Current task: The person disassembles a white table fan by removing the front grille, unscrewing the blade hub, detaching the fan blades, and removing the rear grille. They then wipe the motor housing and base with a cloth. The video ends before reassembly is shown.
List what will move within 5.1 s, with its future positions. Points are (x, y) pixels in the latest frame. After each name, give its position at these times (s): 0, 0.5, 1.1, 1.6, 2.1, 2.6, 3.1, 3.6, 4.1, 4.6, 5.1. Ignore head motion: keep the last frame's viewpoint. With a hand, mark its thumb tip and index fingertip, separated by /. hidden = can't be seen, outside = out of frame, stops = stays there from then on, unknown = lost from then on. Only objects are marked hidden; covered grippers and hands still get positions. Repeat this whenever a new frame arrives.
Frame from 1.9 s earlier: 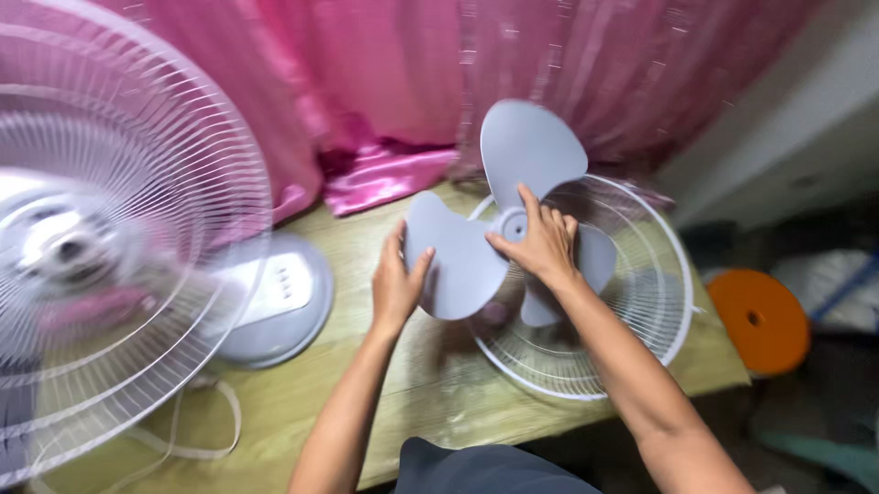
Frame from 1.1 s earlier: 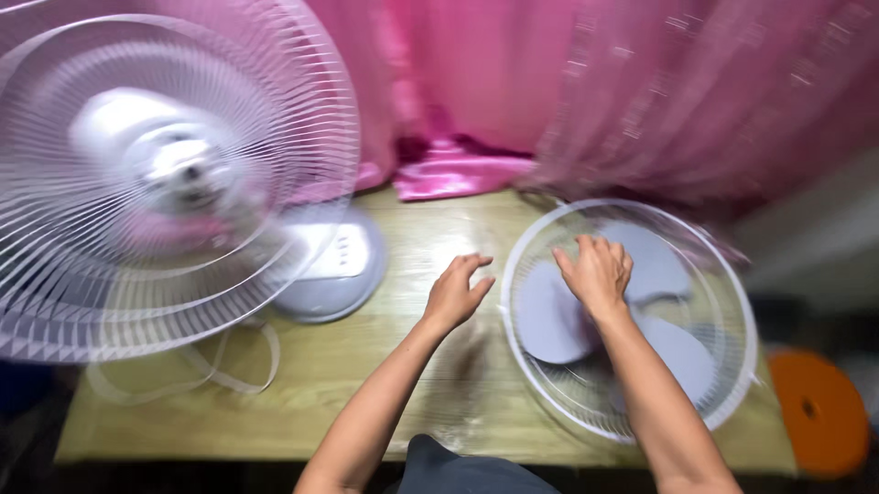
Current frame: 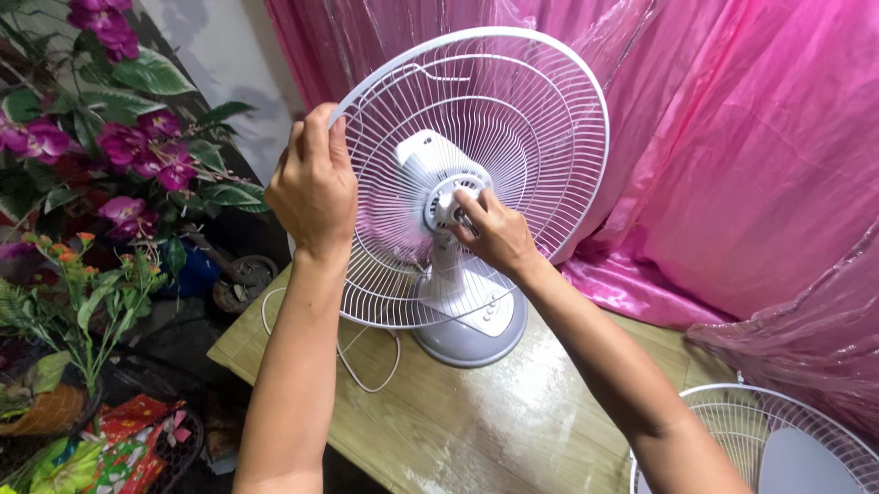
left hand: (338, 116)/(327, 111) (343, 117)/(331, 112) (344, 112)/(331, 108) (343, 112)/(332, 106) (342, 112)/(329, 107) (343, 109)/(332, 104) (345, 108)/(333, 105) (351, 107)/(340, 103) (351, 109)/(340, 104) (348, 105)/(336, 102) (337, 188)/(324, 141)
right hand: (453, 228)/(458, 191) (480, 221)/(445, 220) (444, 222)/(450, 199) (445, 216)/(483, 200) (459, 216)/(488, 184) (443, 230)/(456, 198) (454, 212)/(473, 200) (454, 202)/(484, 202) (458, 206)/(484, 205) (472, 226)/(477, 202) (443, 213)/(475, 199)

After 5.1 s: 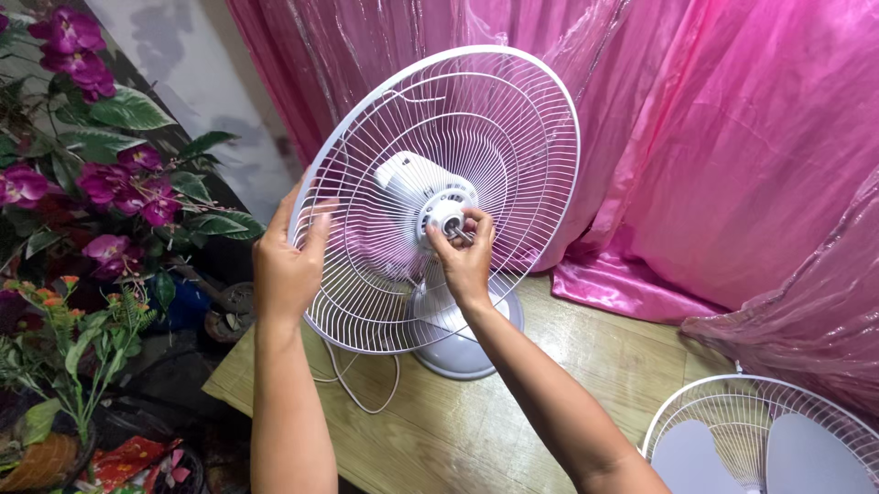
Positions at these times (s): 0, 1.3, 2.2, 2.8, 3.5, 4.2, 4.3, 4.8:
left hand: (324, 213)/(308, 169) (313, 201)/(310, 164) stops
right hand: (430, 228)/(461, 212) (433, 237)/(464, 216) (450, 241)/(435, 227) (440, 234)/(434, 223) (432, 245)/(439, 205) (435, 228)/(472, 201) (435, 231)/(467, 216) (425, 231)/(456, 193)

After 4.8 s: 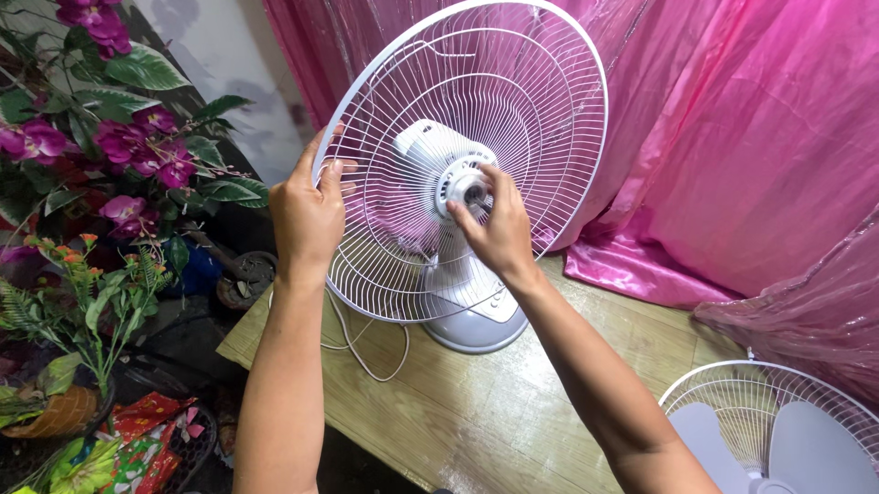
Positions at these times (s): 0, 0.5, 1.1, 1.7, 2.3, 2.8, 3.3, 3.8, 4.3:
right hand: (445, 203)/(479, 164) (445, 200)/(489, 150) (452, 195)/(481, 181) (450, 213)/(485, 164) (460, 217)/(481, 168) (454, 207)/(505, 170) (453, 191)/(485, 179) (452, 222)/(472, 167) (478, 217)/(463, 183)

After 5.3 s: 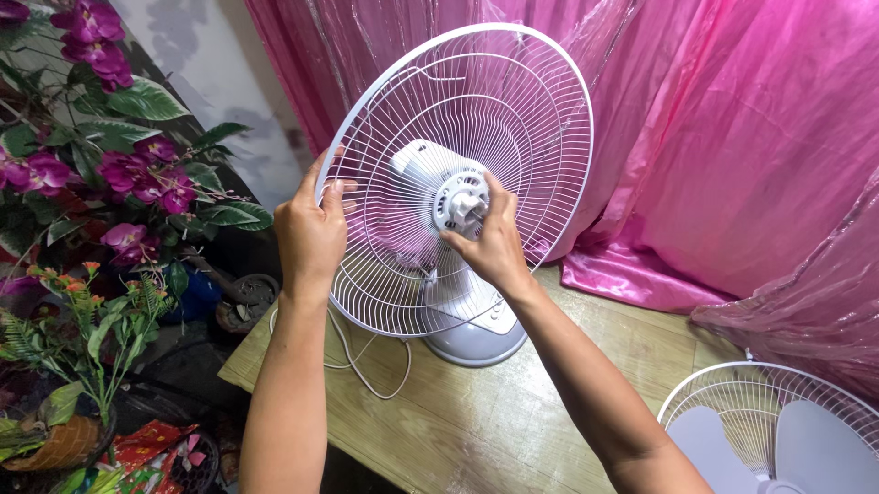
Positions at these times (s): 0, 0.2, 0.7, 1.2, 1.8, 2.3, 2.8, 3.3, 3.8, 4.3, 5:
white wire rear grille with ring hub: (459, 192) (460, 195) (466, 198) (536, 220) (818, 378) (823, 429) (803, 460) outside outside outside outside
white plastic grille lock nut: (467, 207) (468, 207) (483, 221) (537, 229) (830, 411) hidden hidden hidden hidden hidden hidden
left hand: (338, 183)/(338, 144) (340, 183)/(340, 145) (343, 182)/(342, 145) (384, 198)/(385, 164) (598, 279)/(605, 251) (632, 321)/(638, 297) (618, 347)/(618, 324) (653, 413)/(648, 394) (646, 436)/(635, 412) (620, 417)/(608, 395) (491, 380)/(492, 362)
right hand: (446, 234)/(489, 177) (447, 216)/(477, 196) (473, 236)/(491, 203) (516, 240)/(541, 206) (809, 403)/(840, 408) outside outside outside outside (753, 473)/(779, 477) (575, 380)/(580, 365)

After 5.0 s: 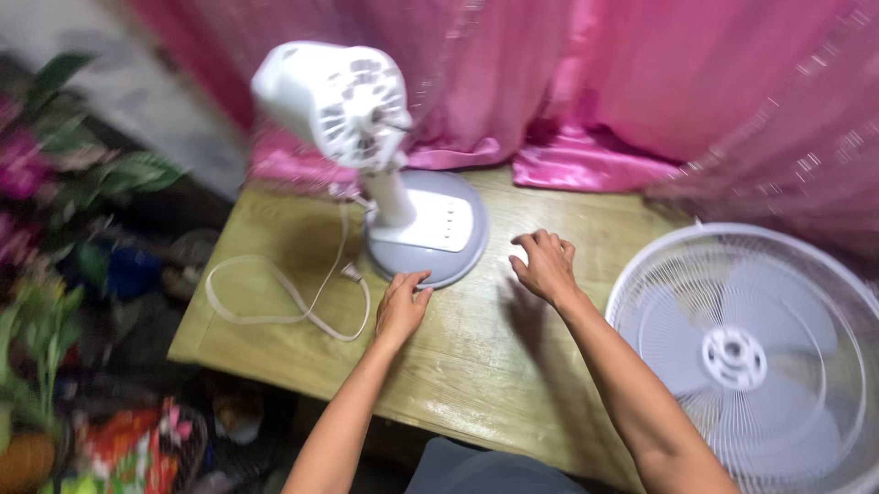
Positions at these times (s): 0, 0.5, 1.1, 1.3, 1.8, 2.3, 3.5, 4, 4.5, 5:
white fan motor body with grey base: (382, 172) (382, 172) (382, 172) (382, 172) (382, 172) (382, 172) (417, 177) (424, 183) (422, 182) (416, 182)
grey-green cloth: hidden hidden hidden outside (699, 252) (529, 89) (462, 101) (440, 97) (413, 94) (390, 73)
left hand: (430, 289)/(427, 271) (610, 299)/(630, 277) (697, 334)/(718, 318) (705, 328)/(727, 310) (672, 250)/(663, 243) (382, 158)/(374, 141) (336, 97)/(367, 100) (356, 94)/(382, 96) (341, 108)/(366, 90) (323, 119)/(354, 97)
right hand: (512, 259)/(514, 243) (767, 271)/(777, 261) outside/(833, 352) outside (760, 261)/(784, 189) (569, 105)/(557, 70) (471, 111)/(457, 107) (449, 118)/(433, 91) (451, 93)/(427, 75) (391, 56)/(378, 55)

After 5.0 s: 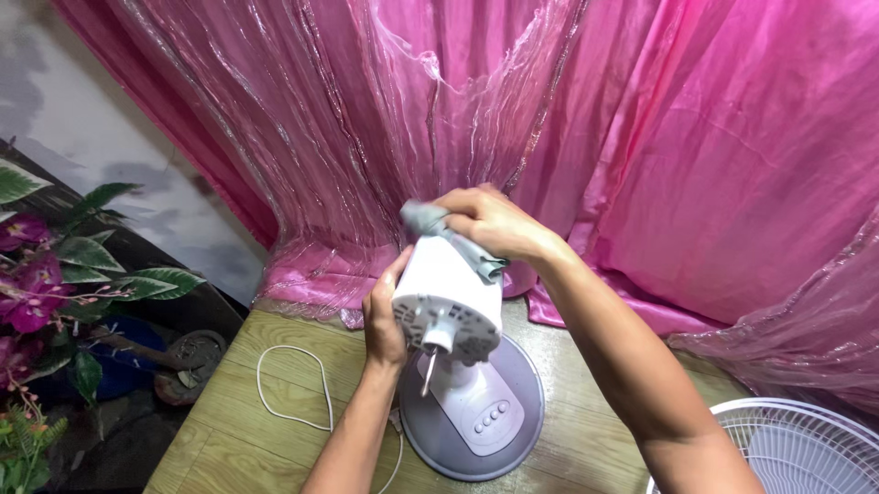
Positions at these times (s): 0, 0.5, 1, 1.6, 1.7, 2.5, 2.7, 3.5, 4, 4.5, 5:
white fan motor body with grey base: (453, 336) (467, 342) (530, 337) (529, 340) (529, 337) (537, 330) (539, 336) (533, 331) (535, 334) (537, 333) (523, 339)
grey-green cloth: (448, 233) (520, 247) (630, 295) (579, 239) (589, 244) (584, 240) (590, 235) (584, 260) (623, 314) (608, 313) (587, 266)
left hand: (380, 277)/(410, 251) (400, 270)/(442, 244) (518, 238)/(541, 233) (519, 242)/(543, 226) (519, 247)/(547, 233) (528, 276)/(548, 259) (528, 269)/(546, 258) (497, 276)/(500, 249) (493, 275)/(507, 263) (491, 280)/(538, 283) (497, 332)/(470, 292)
right hand: (453, 222)/(439, 214) (535, 262)/(526, 229) (645, 309)/(655, 272) (596, 256)/(581, 231) (598, 279)/(591, 242) (579, 275)/(589, 234) (603, 256)/(601, 227) (569, 310)/(593, 273) (644, 353)/(633, 312) (583, 333)/(624, 289) (629, 248)/(593, 254)

